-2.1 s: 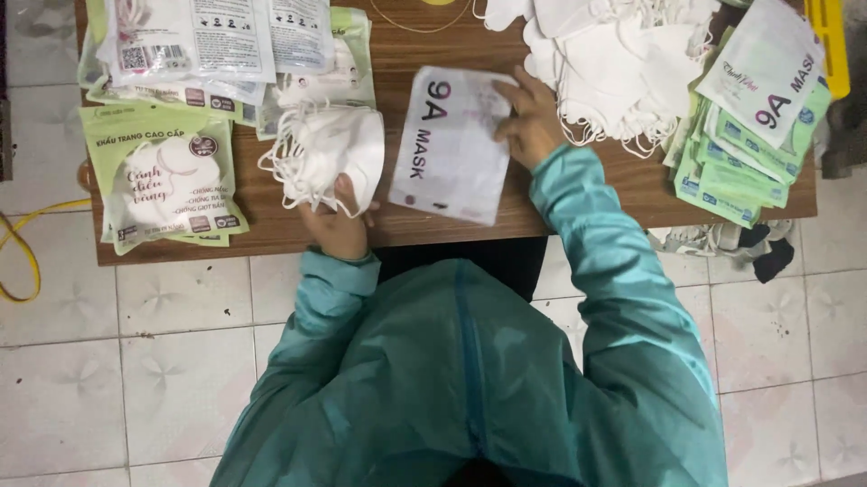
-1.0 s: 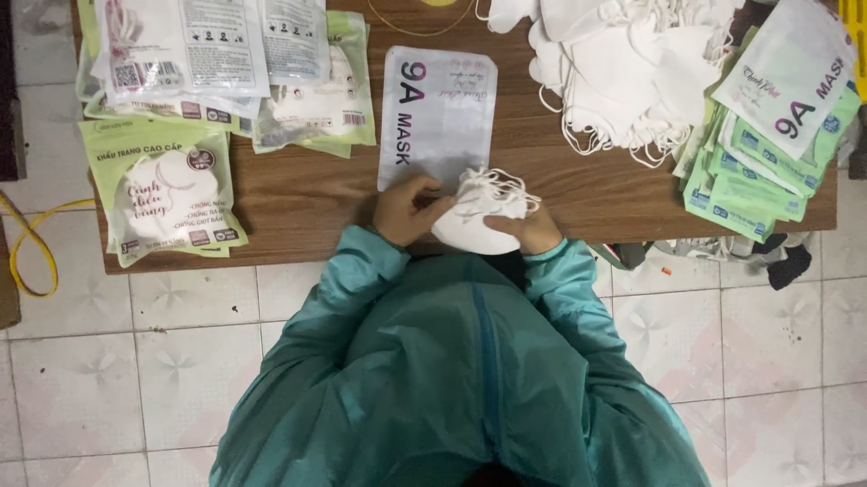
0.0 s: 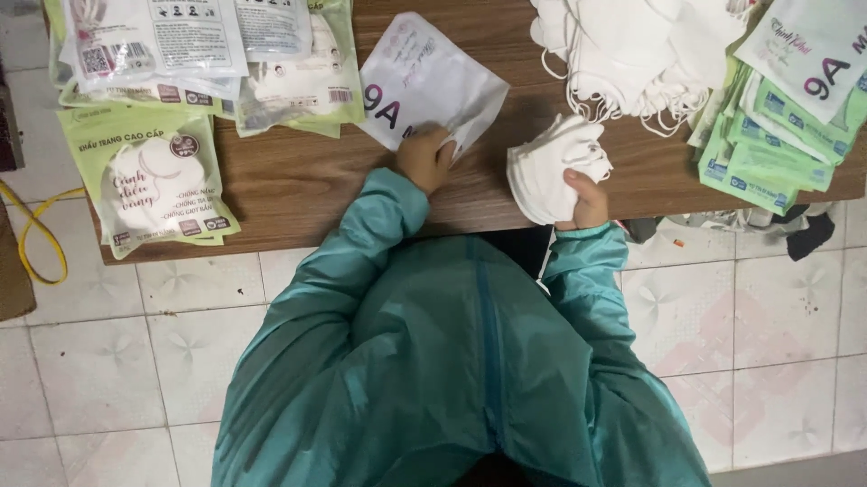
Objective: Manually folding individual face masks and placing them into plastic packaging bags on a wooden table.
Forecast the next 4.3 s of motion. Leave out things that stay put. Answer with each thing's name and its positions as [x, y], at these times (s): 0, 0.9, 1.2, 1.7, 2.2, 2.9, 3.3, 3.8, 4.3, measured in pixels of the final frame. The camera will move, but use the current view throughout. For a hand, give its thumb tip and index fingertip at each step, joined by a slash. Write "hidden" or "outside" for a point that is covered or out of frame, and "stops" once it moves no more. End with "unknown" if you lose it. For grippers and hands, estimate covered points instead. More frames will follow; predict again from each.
white 9A MASK plastic bag: [431, 89] [404, 124] [411, 120] [420, 121] [442, 135] [441, 197] [306, 195] [124, 188] [109, 182]
bundle of folded white masks: [555, 170] [467, 160] [475, 166] [493, 177] [485, 162] hidden hidden hidden hidden
left hand: [457, 139]/[453, 139] [442, 143]/[441, 163] [456, 153]/[452, 165] [467, 172]/[465, 168] [487, 183]/[488, 187] [374, 188]/[341, 138] [260, 224]/[248, 212] [111, 239]/[104, 243] [149, 244]/[84, 287]
right hand: [567, 177]/[566, 147] [479, 176]/[460, 132] [476, 172]/[463, 137] [487, 170]/[482, 147] [488, 167]/[487, 147] [407, 145]/[397, 129] [348, 132]/[335, 118] [336, 172]/[325, 164] [378, 165]/[366, 157]

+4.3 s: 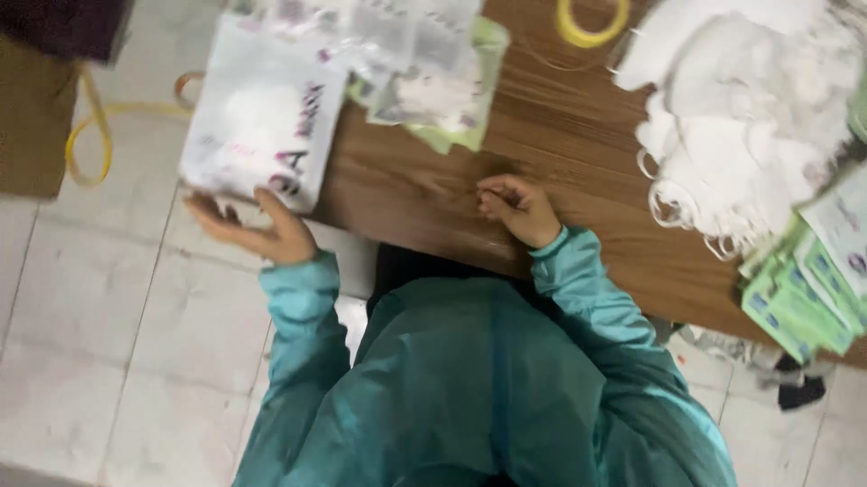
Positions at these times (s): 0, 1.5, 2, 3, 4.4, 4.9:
heap of loose white masks: [742, 115] [782, 99] [772, 101] [786, 83] stops
left hand: [267, 182]/[200, 197] [524, 218]/[527, 210] [524, 215]/[527, 210] outside outside outside
right hand: [488, 193]/[481, 182] [679, 37]/outside [791, 15]/outside [729, 92]/[778, 2] [736, 95]/[780, 10] [735, 95]/[778, 12]

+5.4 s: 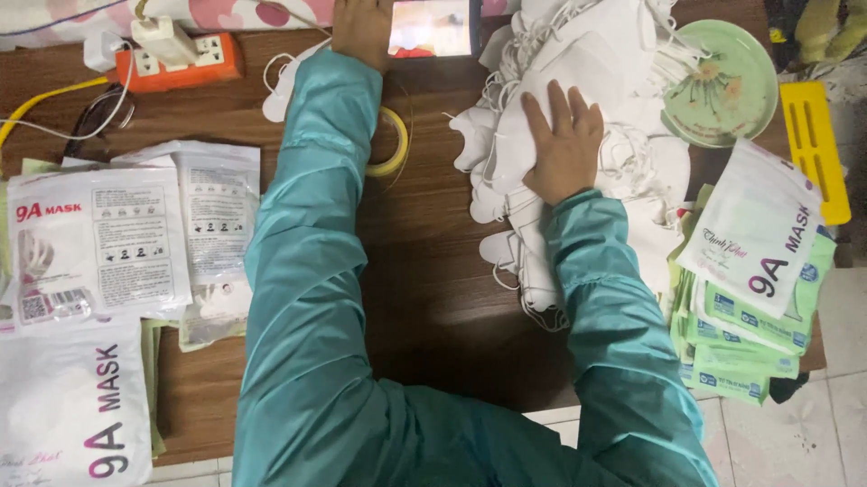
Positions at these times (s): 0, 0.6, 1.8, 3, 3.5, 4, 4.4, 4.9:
smartphone: [427, 27] [436, 40] [405, 6] [401, 16] hidden hidden hidden hidden
yellow tape roll: [381, 142] [381, 142] [381, 142] [381, 142] [418, 112] [397, 83] [404, 84] [387, 83]
thin wire ring: [349, 119] [349, 119] [349, 119] hidden hidden [396, 125] [391, 117] [376, 105]
left hand: [401, 60]/[392, 10] [420, 79]/[404, 20] [421, 0]/outside [419, 12]/outside unknown
right hand: [539, 167]/[528, 97] [541, 165]/[529, 93] [538, 163]/[526, 91] [473, 156]/[460, 130] [404, 160]/[398, 149] [401, 132]/[372, 116] [418, 136]/[379, 109] [408, 131]/[373, 92]

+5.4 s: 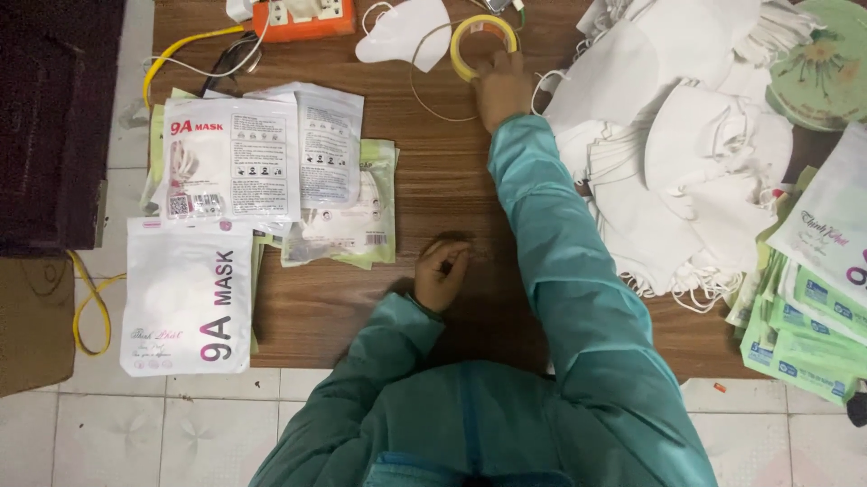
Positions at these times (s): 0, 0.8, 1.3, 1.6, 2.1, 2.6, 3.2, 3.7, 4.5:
yellow tape roll: [484, 49] [481, 74] [478, 114] [478, 114] [478, 114] hidden hidden hidden hidden
thin wire ring: [465, 70] [464, 95] stops
heap of loose white masks: [675, 139] [675, 139] [662, 241] [628, 409] stops
white face mask: hidden hidden hidden hidden [577, 217] [568, 214] [481, 326] [485, 319] [486, 314]
white face mask: hidden hidden hidden hidden hidden hidden [575, 248] [565, 229] [548, 255]
left hand: [465, 252]/[469, 245] [463, 252]/[468, 244] [460, 272]/[465, 265] [461, 312]/[467, 308] [463, 319]/[467, 314] [464, 316]/[469, 310] [455, 309]/[457, 287] [451, 305]/[460, 285] [449, 306]/[460, 288]
right hand: [476, 77]/[483, 67] [478, 117]/[472, 95] [549, 217]/[548, 201] [614, 229]/[619, 213] [651, 166]/[666, 145] [566, 248]/[567, 236] [506, 310]/[501, 303] [554, 252]/[563, 230] [529, 250]/[540, 208]

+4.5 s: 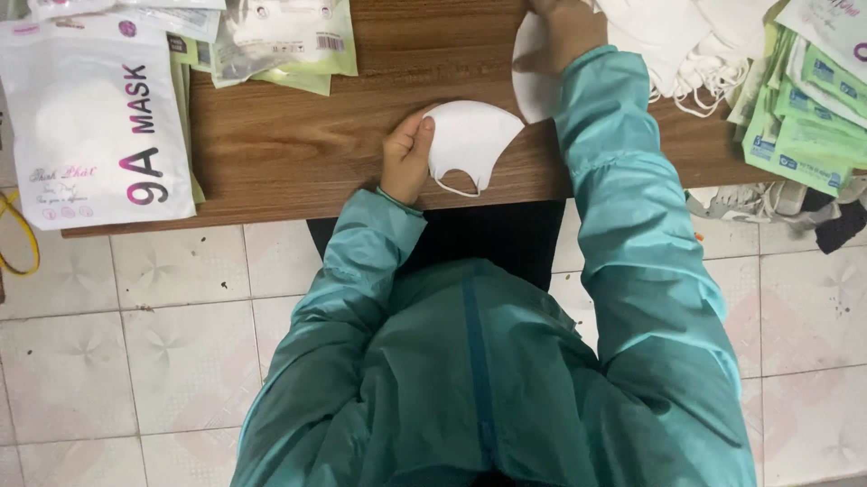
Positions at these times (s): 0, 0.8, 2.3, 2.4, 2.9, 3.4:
white face mask: [471, 139] [454, 134] [468, 132] [467, 132] [472, 127] [458, 138]
white face mask: [538, 68] [489, 111] [472, 129] [471, 129] [475, 124] [463, 134]
white face mask: hidden hidden outside outside outside [486, 132]
right hand: [516, 66]/[527, 9] [514, 90]/[530, 90] outside outside outside [495, 104]/[500, 96]

